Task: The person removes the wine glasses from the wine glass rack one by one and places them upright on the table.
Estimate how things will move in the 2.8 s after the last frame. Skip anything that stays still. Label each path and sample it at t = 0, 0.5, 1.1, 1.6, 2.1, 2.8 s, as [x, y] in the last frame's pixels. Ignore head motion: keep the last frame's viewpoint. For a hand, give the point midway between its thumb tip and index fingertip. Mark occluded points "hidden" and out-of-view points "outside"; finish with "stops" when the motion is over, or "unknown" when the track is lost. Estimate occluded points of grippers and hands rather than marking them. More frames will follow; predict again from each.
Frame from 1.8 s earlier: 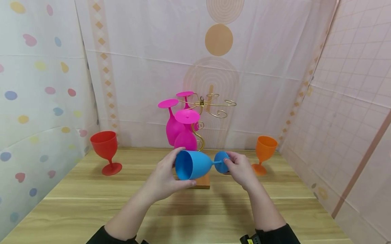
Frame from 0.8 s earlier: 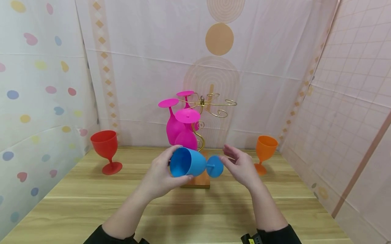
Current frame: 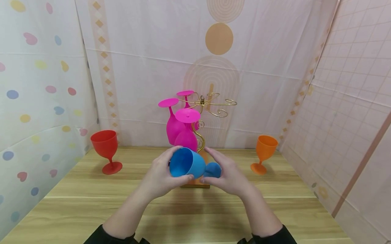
blue plastic wine glass: [193, 165] [192, 167] [192, 170] [194, 171] [207, 163] [230, 155]
left hand: [180, 162] [180, 162] [184, 164] [184, 163] [178, 158] [167, 154]
right hand: [193, 163] [187, 166] [183, 167] [184, 166] [196, 156] [222, 144]

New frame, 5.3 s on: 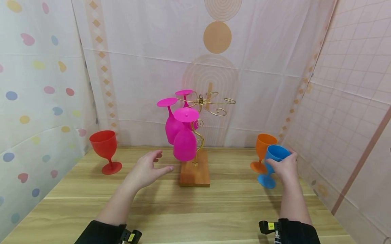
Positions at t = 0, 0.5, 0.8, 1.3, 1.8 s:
left hand: [160, 159] [160, 159] [158, 157] [156, 152] unknown
right hand: [270, 154] [270, 154] [270, 151] [271, 147] [256, 133]

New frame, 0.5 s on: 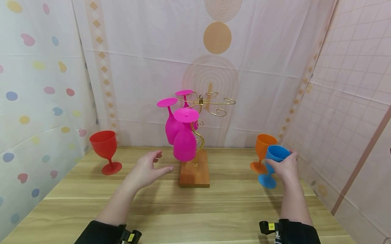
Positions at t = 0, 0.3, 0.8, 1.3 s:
right hand: [269, 154] [270, 151] [271, 147] [256, 133]

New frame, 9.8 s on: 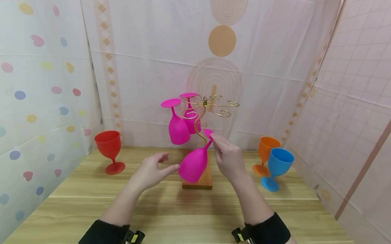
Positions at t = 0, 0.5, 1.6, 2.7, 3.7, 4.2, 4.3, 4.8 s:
pink plastic wine glass: [197, 159] [195, 162] [191, 156] [190, 153] [182, 159] [180, 159] [179, 159] [176, 158]
left hand: [166, 160] [165, 153] [165, 150] [166, 150] [167, 151] [167, 151] [166, 150] [164, 149]
right hand: [203, 138] [209, 142] [205, 152] [201, 159] [192, 168] stops

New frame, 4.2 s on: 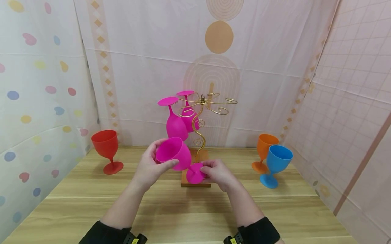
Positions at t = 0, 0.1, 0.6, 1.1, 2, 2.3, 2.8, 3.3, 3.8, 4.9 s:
pink plastic wine glass: [178, 158] [177, 158] [173, 157] [164, 157] [137, 154] [129, 155] [115, 158] [107, 162] [101, 165] [99, 165]
left hand: [164, 150] [164, 149] [161, 148] [156, 147] [130, 141] [121, 141] [107, 142] [97, 146] [93, 149] [88, 151]

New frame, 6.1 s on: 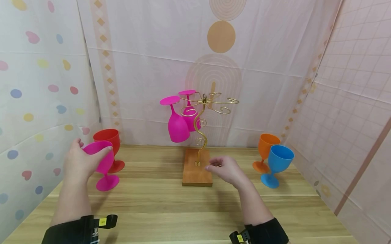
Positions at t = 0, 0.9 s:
left hand: [87, 143] [94, 132]
right hand: [198, 165] [207, 152]

